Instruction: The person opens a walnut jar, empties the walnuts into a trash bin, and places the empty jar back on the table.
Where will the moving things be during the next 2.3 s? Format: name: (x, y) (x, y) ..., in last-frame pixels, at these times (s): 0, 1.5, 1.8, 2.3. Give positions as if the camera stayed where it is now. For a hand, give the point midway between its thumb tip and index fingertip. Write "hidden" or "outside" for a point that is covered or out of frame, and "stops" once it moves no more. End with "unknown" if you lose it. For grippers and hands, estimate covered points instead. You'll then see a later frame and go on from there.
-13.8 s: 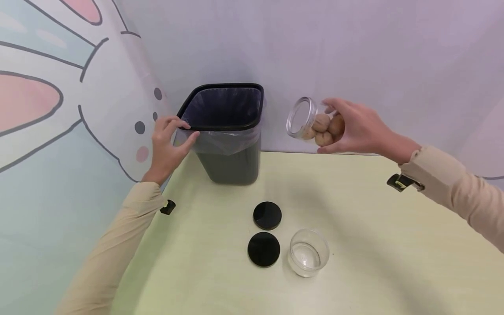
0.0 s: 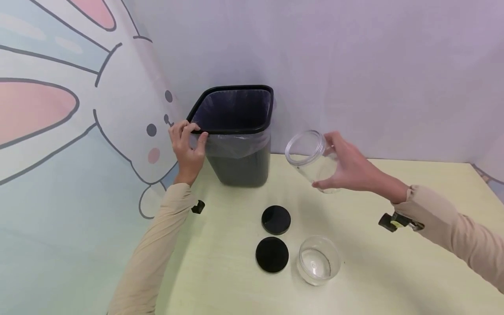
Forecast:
tall clear jar: (315, 162) (320, 196) (320, 200) (320, 205)
right hand: (319, 163) (322, 202) (322, 207) (322, 211)

